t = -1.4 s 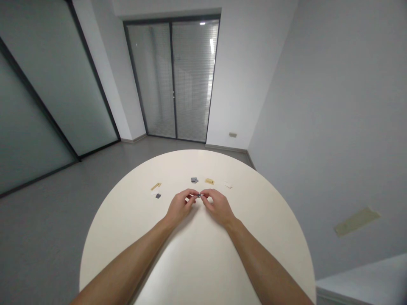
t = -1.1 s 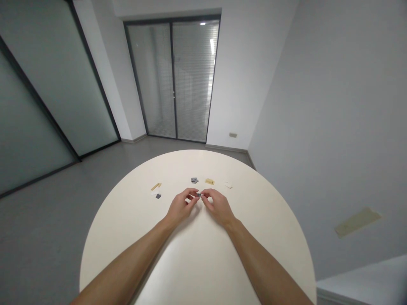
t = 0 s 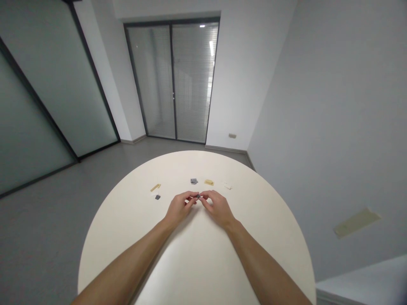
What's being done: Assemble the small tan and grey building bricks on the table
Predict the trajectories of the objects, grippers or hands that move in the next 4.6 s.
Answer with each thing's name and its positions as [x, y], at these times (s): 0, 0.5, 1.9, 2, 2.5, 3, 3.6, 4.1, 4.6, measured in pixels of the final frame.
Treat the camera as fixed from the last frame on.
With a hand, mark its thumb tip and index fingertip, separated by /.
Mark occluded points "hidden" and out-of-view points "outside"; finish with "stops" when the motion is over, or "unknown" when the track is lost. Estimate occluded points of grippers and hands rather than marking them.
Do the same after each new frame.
small grey building brick: [198, 197] [198, 197] [198, 196] [198, 196] [198, 197] [198, 197] [199, 197] [198, 188] [194, 177]
left hand: [197, 198]/[200, 196] [196, 199]/[198, 198] [197, 197]/[198, 199] [196, 197]/[198, 199] [196, 196]/[198, 201] [197, 197]/[199, 202] [196, 200]/[200, 200] [197, 206]/[200, 203] [196, 206]/[199, 203]
right hand: [202, 198]/[199, 196] [202, 197]/[199, 196] [202, 198]/[199, 199] [202, 198]/[200, 199] [201, 200]/[199, 194] [201, 199]/[197, 198] [201, 198]/[198, 196] [200, 189]/[197, 188] [195, 177]/[194, 178]

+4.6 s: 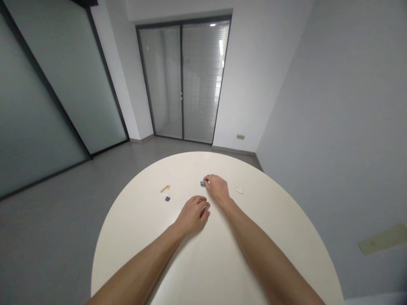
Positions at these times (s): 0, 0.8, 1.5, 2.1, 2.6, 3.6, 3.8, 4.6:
dark grey square building plate: [168, 199] [168, 199] [168, 199] hidden hidden hidden [206, 204] [208, 203]
left hand: [207, 211]/[211, 209] [207, 211]/[211, 208] [194, 200]/[194, 198] [169, 197]/[171, 195] [188, 201]/[194, 193] [203, 205]/[207, 204] [204, 203]/[207, 203] [208, 203]/[210, 203]
right hand: [206, 180]/[204, 181] [208, 187]/[206, 185] [211, 205]/[207, 199] [212, 205]/[207, 199] [212, 205]/[207, 199] [208, 209]/[205, 205] [208, 207]/[206, 205] [212, 204]/[207, 200]

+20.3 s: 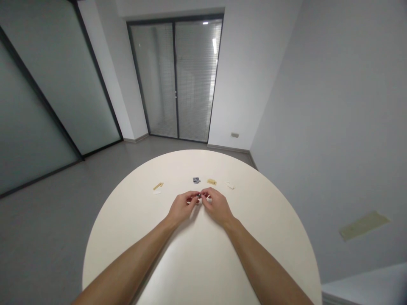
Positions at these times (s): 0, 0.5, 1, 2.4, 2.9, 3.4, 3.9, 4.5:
dark grey square building plate: [200, 195] [199, 196] [200, 195] [199, 194] [199, 195] [201, 193] [199, 179] [195, 177]
right hand: [203, 196]/[200, 195] [202, 196]/[199, 195] [202, 196]/[200, 196] [201, 197]/[198, 193] [202, 196]/[199, 195] [203, 194]/[202, 192] [202, 180]/[198, 178] [197, 176]/[193, 173]

